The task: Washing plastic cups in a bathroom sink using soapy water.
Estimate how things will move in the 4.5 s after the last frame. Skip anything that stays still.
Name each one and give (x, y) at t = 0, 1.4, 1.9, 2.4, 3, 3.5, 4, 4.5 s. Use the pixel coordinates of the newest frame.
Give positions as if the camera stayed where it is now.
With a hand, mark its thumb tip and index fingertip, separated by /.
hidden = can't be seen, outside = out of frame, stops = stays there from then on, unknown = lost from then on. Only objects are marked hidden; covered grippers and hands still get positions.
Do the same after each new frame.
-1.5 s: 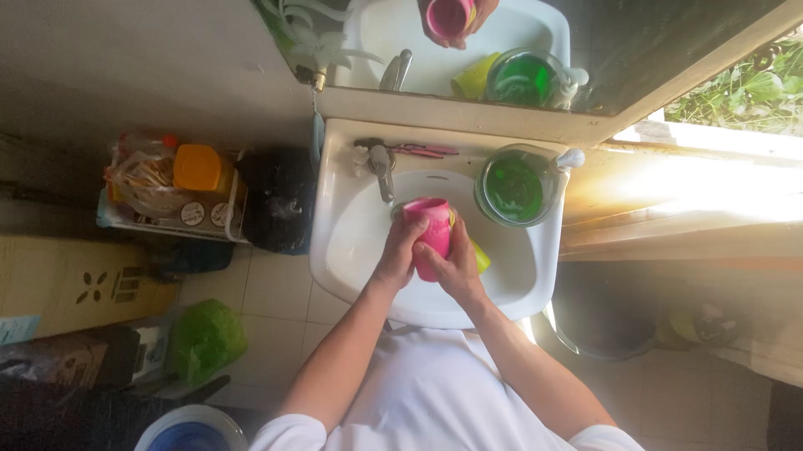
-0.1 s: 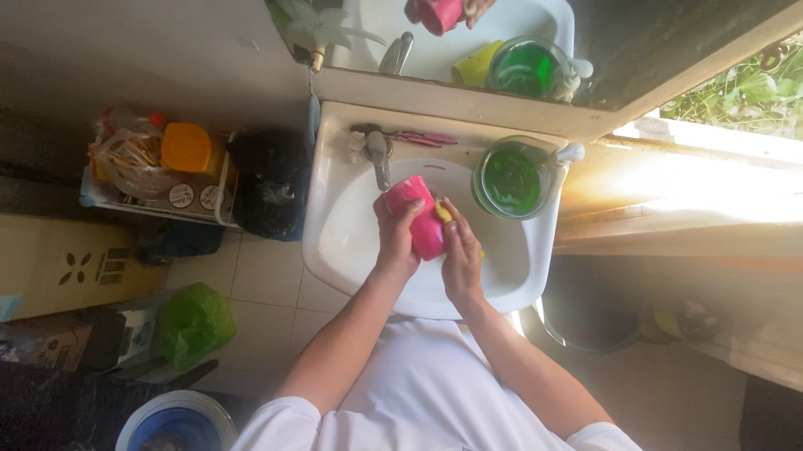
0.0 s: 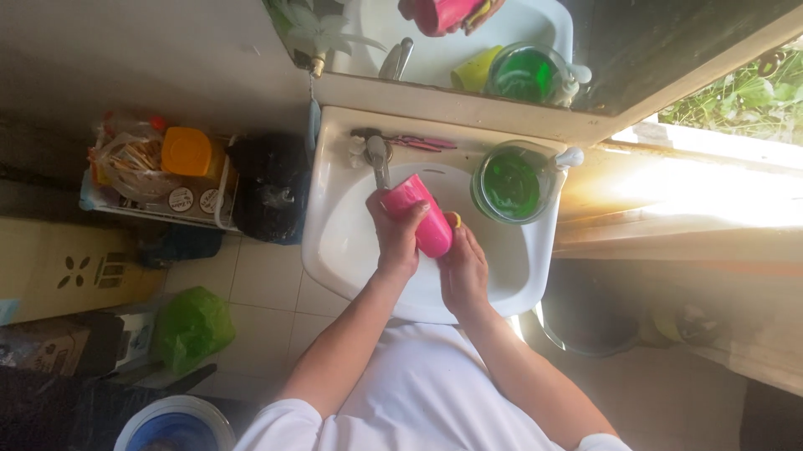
pink plastic cup: (420, 217) (425, 229) (426, 238) (423, 238) (411, 237) stops
left hand: (423, 205)/(391, 190) (439, 248)/(430, 210) (433, 250)/(436, 213) (433, 264)/(420, 214) (393, 210)/(395, 205) (388, 198)/(388, 198) (403, 213)/(411, 207) (379, 207)/(390, 205)
right hand: (462, 230)/(448, 215) (435, 236)/(434, 226) (430, 248)/(417, 244) (437, 261)/(424, 253) (421, 275)/(407, 243) (402, 285)/(399, 256) (389, 293)/(401, 233) (410, 280)/(410, 255)

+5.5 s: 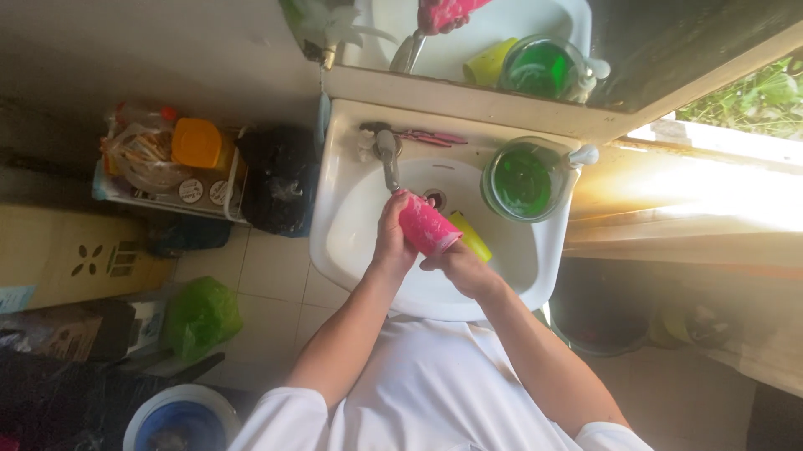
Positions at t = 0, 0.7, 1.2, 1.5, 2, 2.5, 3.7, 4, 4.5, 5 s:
pink plastic cup: (425, 225) (416, 211) (423, 212) (427, 209) (430, 214) (436, 213) (428, 218) (430, 218) (425, 222) (433, 218)
left hand: (403, 195)/(409, 194) (399, 194)/(417, 187) (399, 188)/(419, 187) (414, 182)/(421, 182) (413, 187)/(416, 177) (409, 188)/(429, 183) (409, 185)/(411, 183) (403, 191)/(417, 188) (407, 200)/(420, 195) (416, 197)/(423, 192)
right hand: (426, 265)/(415, 235) (429, 244)/(420, 213) (429, 252)/(416, 213) (426, 260)/(420, 224) (430, 257)/(424, 218) (444, 248)/(432, 209) (433, 255)/(427, 222) (446, 249)/(434, 215) (442, 253)/(428, 222) (441, 250)/(432, 221)

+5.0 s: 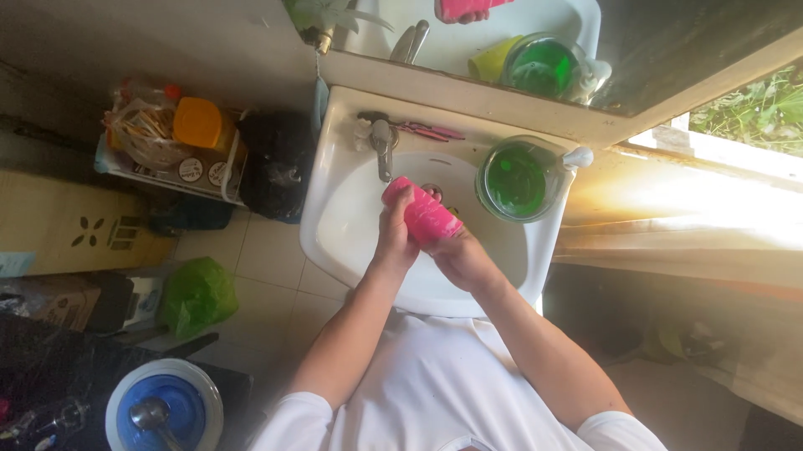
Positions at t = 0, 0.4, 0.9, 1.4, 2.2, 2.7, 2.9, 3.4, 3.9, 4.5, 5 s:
pink plastic cup: (423, 212) (419, 213) (395, 203) (404, 206) (396, 203) (398, 202) (397, 203) (383, 199) (401, 204) (396, 203) (411, 213)
left hand: (406, 190)/(415, 185) (411, 188)/(417, 187) (377, 174)/(389, 177) (392, 178)/(401, 180) (388, 189)/(402, 183) (401, 191)/(399, 183) (394, 195)/(405, 183) (371, 179)/(386, 179) (388, 188)/(405, 184) (392, 186)/(399, 179) (397, 192)/(412, 189)
right hand: (428, 245)/(421, 215) (414, 252)/(411, 227) (398, 251)/(393, 223) (409, 243)/(403, 227) (429, 225)/(419, 211) (411, 244)/(406, 226) (430, 234)/(424, 209) (418, 241)/(407, 223) (440, 224)/(423, 206) (432, 235)/(419, 212) (420, 267)/(409, 240)

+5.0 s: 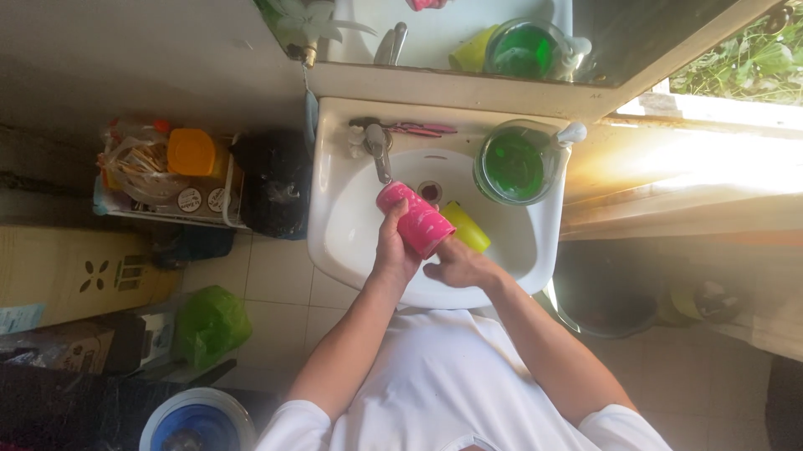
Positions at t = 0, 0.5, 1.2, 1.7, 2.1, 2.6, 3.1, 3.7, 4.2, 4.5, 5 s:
pink plastic cup: (415, 219) (425, 233) (420, 236) (429, 230) (428, 238) (425, 236) (428, 239) (427, 234) (424, 225) (414, 225) (411, 236)
left hand: (399, 200)/(414, 196) (407, 212)/(406, 202) (397, 201)/(396, 203) (408, 199)/(413, 205) (405, 202)/(405, 205) (399, 207)/(405, 202) (407, 205)/(410, 205) (405, 201)/(411, 200) (413, 202)/(421, 205) (394, 202)/(410, 198) (420, 227)/(412, 206)
right hand: (430, 272)/(416, 245) (415, 292)/(412, 250) (414, 290)/(411, 246) (426, 260)/(422, 246) (406, 283)/(409, 239) (441, 253)/(423, 241) (419, 278)/(415, 263) (421, 268)/(414, 240) (418, 257)/(415, 241) (432, 239)/(425, 234) (462, 242)/(451, 223)

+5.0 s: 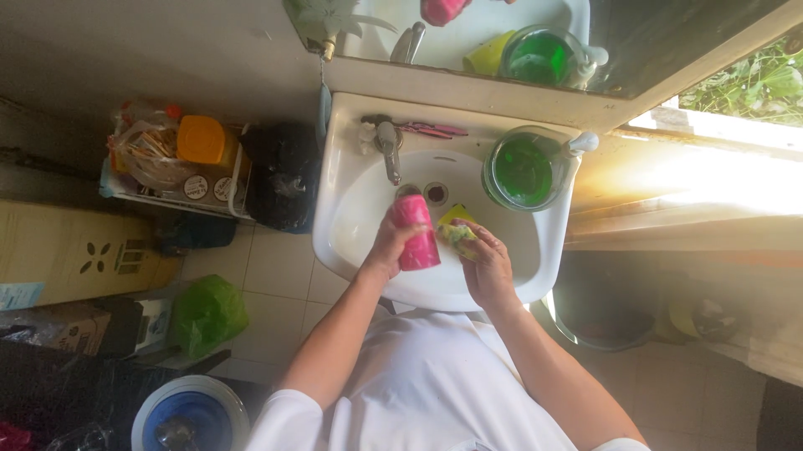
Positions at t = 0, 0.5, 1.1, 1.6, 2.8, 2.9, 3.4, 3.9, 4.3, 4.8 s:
pink plastic cup: (415, 233) (438, 240) (438, 238) (438, 244) (434, 216) (434, 211) (438, 221) (431, 239) (437, 231) (437, 242)
left hand: (425, 224)/(418, 203) (448, 260)/(445, 220) (442, 250)/(441, 213) (460, 245)/(446, 203) (425, 225)/(418, 190) (430, 223)/(427, 202) (439, 240)/(446, 227) (419, 230)/(427, 223) (397, 204)/(417, 205) (416, 210)/(450, 212)
right hand: (466, 241)/(456, 222) (452, 191)/(436, 209) (449, 208)/(432, 214) (455, 207)/(436, 210) (441, 209)/(461, 184) (428, 228)/(450, 196) (445, 212)/(441, 193) (428, 213)/(429, 213) (422, 218)/(438, 189) (468, 181)/(443, 185)

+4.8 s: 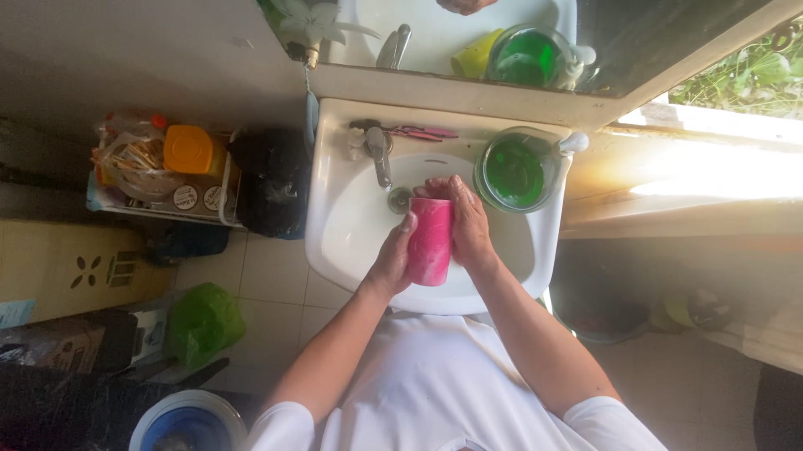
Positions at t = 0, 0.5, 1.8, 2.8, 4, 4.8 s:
pink plastic cup: (429, 242) (402, 210) (421, 238) (430, 236) (416, 237) (420, 222)
left hand: (406, 211)/(441, 212) (410, 204)/(399, 197) (399, 201)/(419, 184) (452, 254)/(436, 215) (398, 227)/(440, 236) (409, 211)/(418, 190)
right hand: (457, 180)/(433, 185) (418, 219)/(427, 190) (436, 182)/(415, 179) (445, 190)/(443, 197) (441, 191)/(439, 202) (449, 212)/(438, 196)

